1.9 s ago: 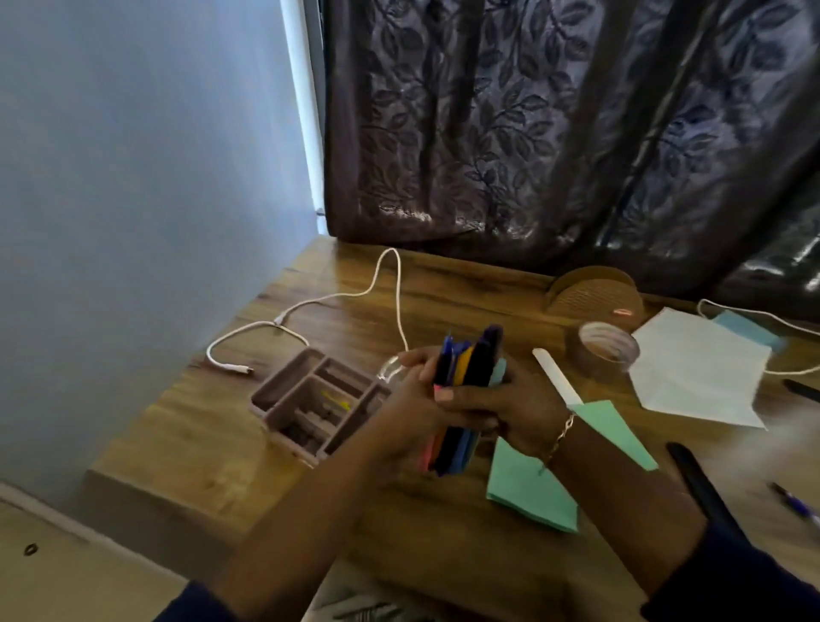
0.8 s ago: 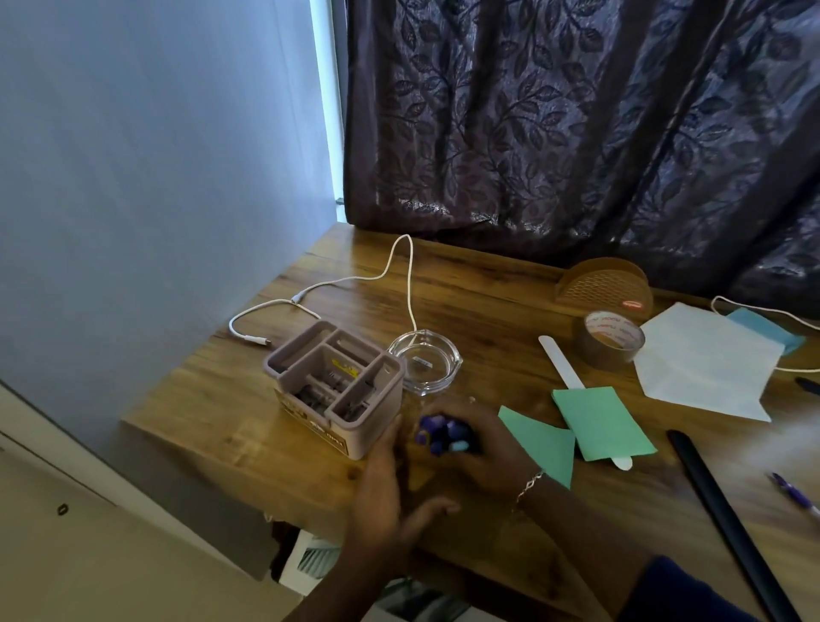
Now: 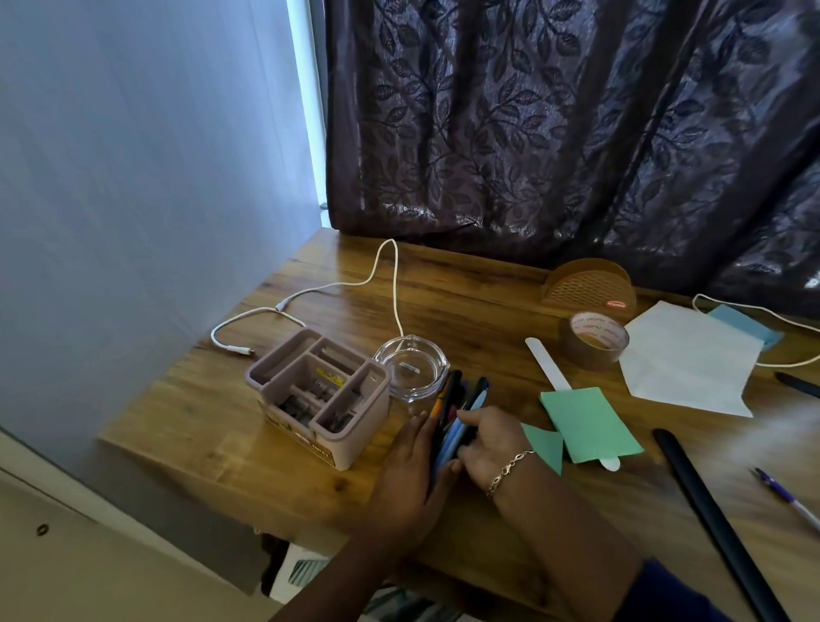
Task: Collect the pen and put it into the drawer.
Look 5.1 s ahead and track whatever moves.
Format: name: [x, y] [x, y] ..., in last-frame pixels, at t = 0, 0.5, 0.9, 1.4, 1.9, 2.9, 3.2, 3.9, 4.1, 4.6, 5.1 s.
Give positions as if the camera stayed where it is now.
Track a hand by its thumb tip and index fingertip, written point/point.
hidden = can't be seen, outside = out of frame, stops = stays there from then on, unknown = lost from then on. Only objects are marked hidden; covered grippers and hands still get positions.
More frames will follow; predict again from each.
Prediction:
wooden desk drawer: [442, 577] [442, 577] [442, 577] [442, 577] [442, 577] outside outside outside outside stops
left hand: [461, 457]/[434, 404] [447, 459]/[431, 409] [366, 518]/[377, 544] [264, 522]/[313, 531] [268, 517]/[322, 518] outside outside outside outside [427, 447]/[426, 435] [452, 437]/[445, 438]
right hand: [450, 416]/[442, 405] [478, 421]/[476, 395] [404, 537]/[393, 524] [377, 606]/[371, 591] [347, 594]/[353, 559] outside outside outside outside [485, 481]/[470, 485] [471, 437]/[470, 447]

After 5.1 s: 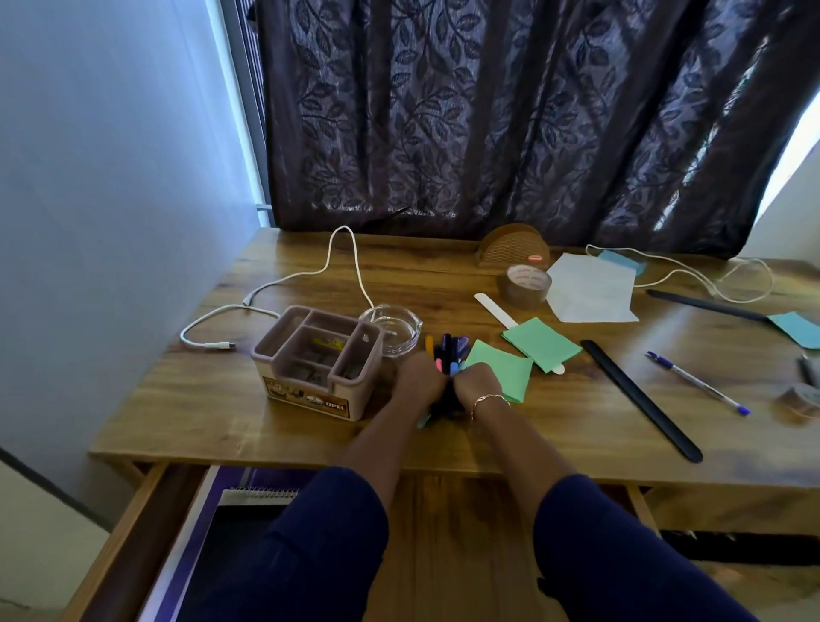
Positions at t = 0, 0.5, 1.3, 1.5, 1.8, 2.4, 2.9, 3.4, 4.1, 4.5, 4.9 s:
bunch of colored pens: [446, 369] [447, 377] [439, 370] [439, 378] [432, 448] outside outside outside outside stops
left hand: [439, 373]/[432, 377] [441, 391]/[440, 382] [459, 375]/[445, 333] [457, 386]/[453, 361] [451, 418]/[454, 402] [410, 598]/[411, 551] outside/[394, 594] outside/[389, 562] outside/[394, 568] outside/[402, 570] outside/[402, 577]
right hand: [454, 370]/[453, 381] [426, 369]/[435, 373] [435, 381]/[433, 359] [428, 398]/[429, 370] [409, 460]/[406, 413] outside outside outside outside/[411, 582] outside/[410, 572] outside/[422, 565]

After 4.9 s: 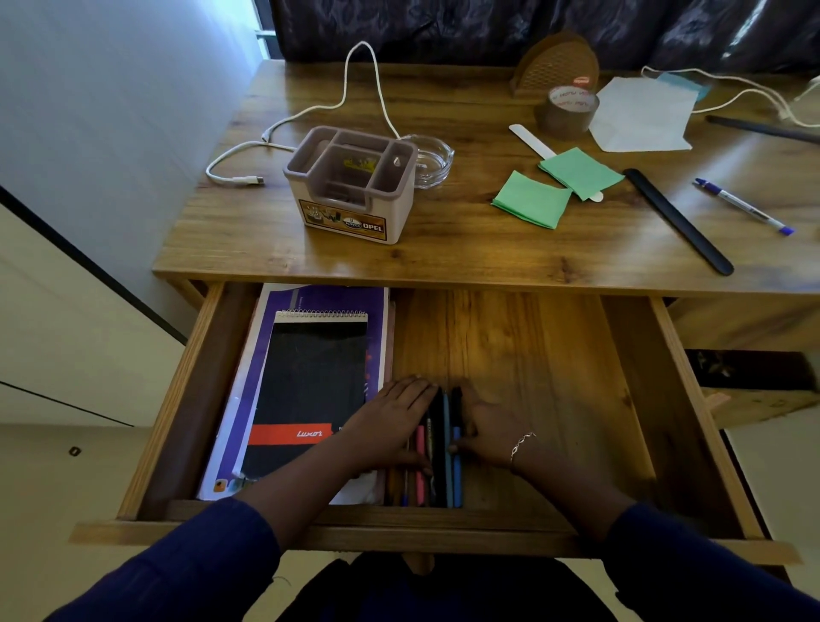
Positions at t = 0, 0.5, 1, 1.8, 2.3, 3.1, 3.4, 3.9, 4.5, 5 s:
wooden desk drawer: [436, 417] [436, 417] [447, 435] [445, 384] [441, 335] [434, 321] [434, 321] [434, 321] hidden hidden
clear ballpoint pen with blue ends: [743, 207] [743, 207] [743, 207] [743, 207] [743, 207] [743, 207] [743, 207] [743, 207] [746, 187] [814, 191]
left hand: [437, 461]/[440, 374] [425, 402]/[402, 347] [426, 462]/[401, 425] [458, 416]/[419, 349] [454, 315]/[422, 270] [446, 280]/[436, 269] [495, 241]/[468, 265] [660, 224]/[637, 208] [770, 192]/[745, 175] [814, 177]/outside
right hand: [447, 444]/[456, 368] [467, 441]/[462, 414] [440, 478]/[442, 441] [428, 441]/[440, 372] [435, 328]/[442, 253] [453, 317]/[450, 273] [489, 277]/[488, 265] [694, 224]/[680, 220] [761, 198]/[753, 180] outside

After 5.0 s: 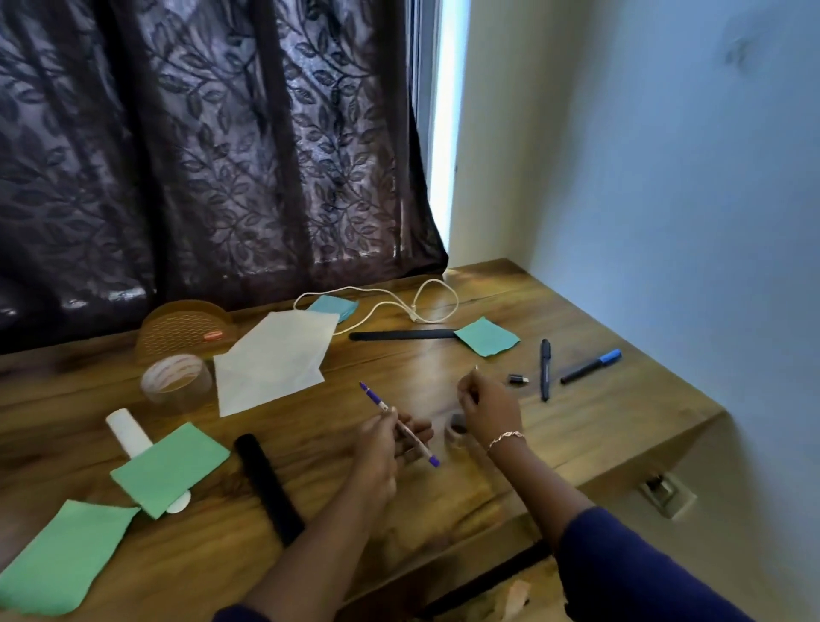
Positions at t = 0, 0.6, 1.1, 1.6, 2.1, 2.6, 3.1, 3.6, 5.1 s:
clear ballpoint pen with blue ends: [398, 425] [437, 398] [476, 371] [479, 369] [492, 362] [489, 370] [498, 370] [473, 395] hidden
brown pen with silver clip: [475, 382] [482, 366] [491, 365] [496, 360] [510, 353] [506, 358] [517, 357] [487, 396] [90, 523]
black marker pen: [545, 369] [545, 369] [545, 369] [545, 356] [524, 351] [519, 359] [532, 358] [500, 403] [66, 556]
black marker with blue cap: [591, 367] [591, 367] [591, 367] [591, 367] [591, 367] [592, 387] [539, 359] [513, 405] [86, 558]
left hand: [395, 409]/[413, 417] [446, 379]/[459, 382] [490, 345]/[496, 347] [497, 340]/[501, 344] [515, 331]/[525, 334] [515, 345]/[515, 341] [526, 332]/[536, 336] [502, 384]/[503, 373] [56, 560]/[64, 518]
right hand: [462, 390]/[459, 387] [487, 379]/[489, 366] [524, 344]/[523, 345] [545, 339]/[547, 335] [523, 329]/[527, 334] [595, 352]/[602, 341] [530, 347]/[531, 337] [497, 400]/[511, 389] [49, 577]/[32, 557]

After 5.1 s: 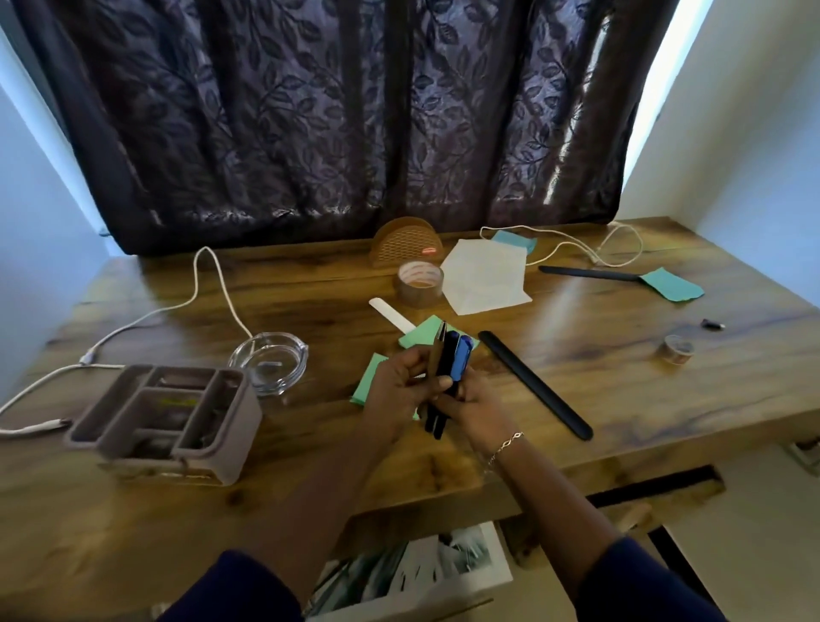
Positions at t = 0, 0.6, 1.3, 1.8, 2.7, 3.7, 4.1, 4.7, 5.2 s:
brown pen with silver clip: [433, 365] [388, 413] [328, 469] [293, 562] outside outside outside outside outside
black marker pen: [442, 380] [398, 416] [339, 466] [301, 561] outside outside outside outside outside
black marker with blue cap: [451, 385] [407, 421] [347, 472] [312, 563] outside outside outside outside outside
left hand: [444, 380]/[450, 352] [394, 432]/[403, 414] [358, 472]/[377, 460] [317, 542]/[336, 555] outside outside outside outside outside
right hand: [431, 392]/[424, 376] [383, 440]/[378, 453] [321, 500]/[312, 487] [295, 600]/[290, 603] outside outside outside outside outside

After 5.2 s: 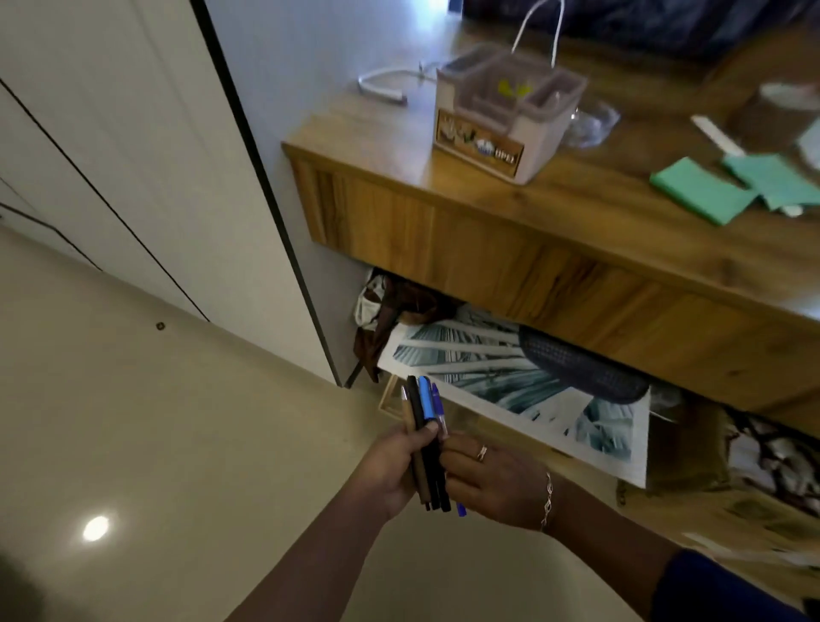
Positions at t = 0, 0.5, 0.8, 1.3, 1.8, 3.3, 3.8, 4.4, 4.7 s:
wooden desk drawer: [512, 282] [512, 282] [512, 282] [512, 282] [512, 282] [512, 282] [501, 295] [535, 287] [531, 300]
clear ballpoint pen with blue ends: [447, 449] [461, 344] [606, 244] [725, 106] [654, 171] [651, 203] stops
brown pen with silver clip: [415, 449] [422, 342] [555, 238] [674, 97] [625, 160] [611, 181] stops
black marker pen: [424, 442] [438, 335] [577, 234] [702, 85] [644, 158] [627, 181] stops
black marker with blue cap: [436, 442] [450, 337] [595, 236] [719, 98] [659, 158] [642, 191] stops
left hand: [438, 425]/[450, 430] [472, 335]/[474, 325] [586, 250]/[614, 231] [691, 137]/[688, 103] [635, 185]/[633, 121] [638, 210]/[632, 226] [456, 268]/[475, 288] [520, 306]/[523, 327] [538, 278]/[532, 286]
right hand: [441, 460]/[452, 471] [483, 361]/[482, 364] [558, 214]/[564, 205] [682, 94]/[661, 88] [629, 151]/[621, 140] [666, 244]/[657, 228] [567, 293]/[540, 287] [583, 271]/[567, 264] [572, 276]/[562, 281]

